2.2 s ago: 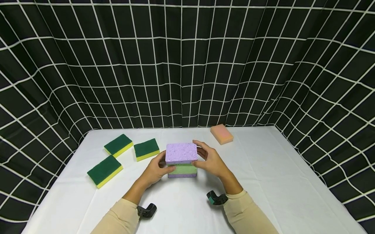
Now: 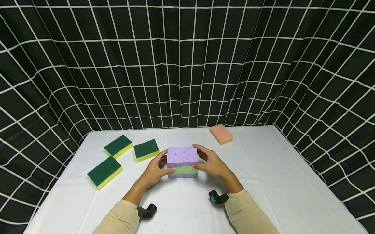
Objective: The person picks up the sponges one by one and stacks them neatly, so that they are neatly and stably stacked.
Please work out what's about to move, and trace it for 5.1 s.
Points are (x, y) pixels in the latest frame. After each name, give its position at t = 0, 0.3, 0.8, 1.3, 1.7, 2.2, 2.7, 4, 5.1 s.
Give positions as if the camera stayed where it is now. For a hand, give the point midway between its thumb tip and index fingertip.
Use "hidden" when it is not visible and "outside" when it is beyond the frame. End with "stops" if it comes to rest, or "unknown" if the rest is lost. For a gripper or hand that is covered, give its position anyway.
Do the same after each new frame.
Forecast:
left hand: (176, 159) (176, 158) (176, 151) (177, 153) stops
right hand: (197, 155) (196, 155) (197, 156) (197, 155) (202, 149) (224, 128) (238, 123) (234, 135) (231, 139)

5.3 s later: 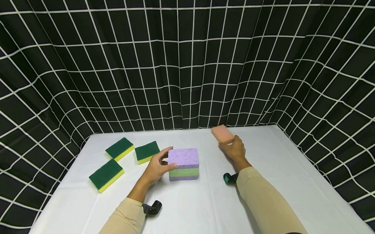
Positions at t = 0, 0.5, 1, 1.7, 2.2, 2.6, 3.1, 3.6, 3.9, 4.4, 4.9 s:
pink-orange sponge: (223, 135) (224, 135) (226, 136) (229, 136) (228, 136) (225, 137) (219, 138) (210, 138) (203, 139) (191, 143) (183, 147)
right hand: (233, 140) (235, 139) (238, 139) (242, 139) (242, 140) (239, 140) (235, 140) (226, 139) (220, 140) (208, 142) (200, 146)

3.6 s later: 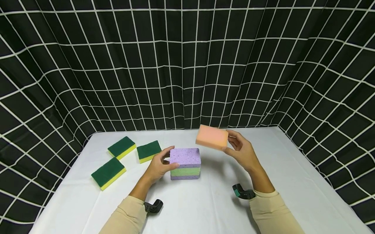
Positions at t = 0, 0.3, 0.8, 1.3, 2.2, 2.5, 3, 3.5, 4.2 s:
pink-orange sponge: (212, 138) (205, 139) (194, 142) (186, 146) (183, 152) stops
right hand: (228, 139) (222, 140) (210, 142) (201, 145) (200, 149) (199, 150) (199, 151) (200, 151) (199, 147)

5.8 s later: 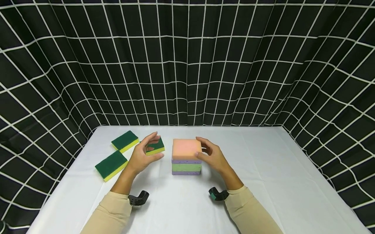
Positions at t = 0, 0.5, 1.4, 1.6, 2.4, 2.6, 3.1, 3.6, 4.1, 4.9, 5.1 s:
green and yellow sponge: (111, 166) (111, 166) (111, 166) (111, 166) (111, 166) (111, 166) (111, 166) (109, 161) (109, 153) (119, 149) (122, 150)
left hand: (163, 144) (145, 144) (110, 146) (105, 151) (105, 160) (108, 163) (107, 169) (106, 163) (103, 154) (114, 151) (116, 151)

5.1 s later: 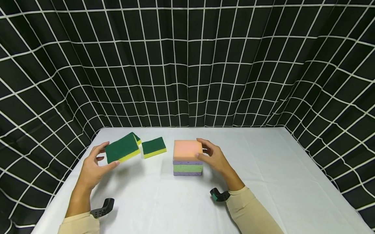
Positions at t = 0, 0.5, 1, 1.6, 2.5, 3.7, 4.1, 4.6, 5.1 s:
green and yellow sponge: (122, 150) (135, 146) (146, 144) (161, 142) (182, 143) (187, 145) stops
left hand: (118, 151) (129, 148) (140, 145) (158, 143) (177, 142) (182, 142) stops

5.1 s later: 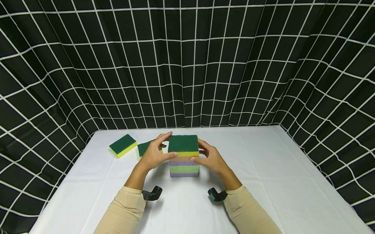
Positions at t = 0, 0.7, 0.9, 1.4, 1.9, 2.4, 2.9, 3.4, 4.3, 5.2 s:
left hand: (178, 143) (178, 142) (178, 143) (178, 143) (176, 142) (161, 138) (139, 134) (144, 142) (146, 149) (145, 152)
right hand: (196, 148) (204, 142) (205, 139) (196, 138) stops

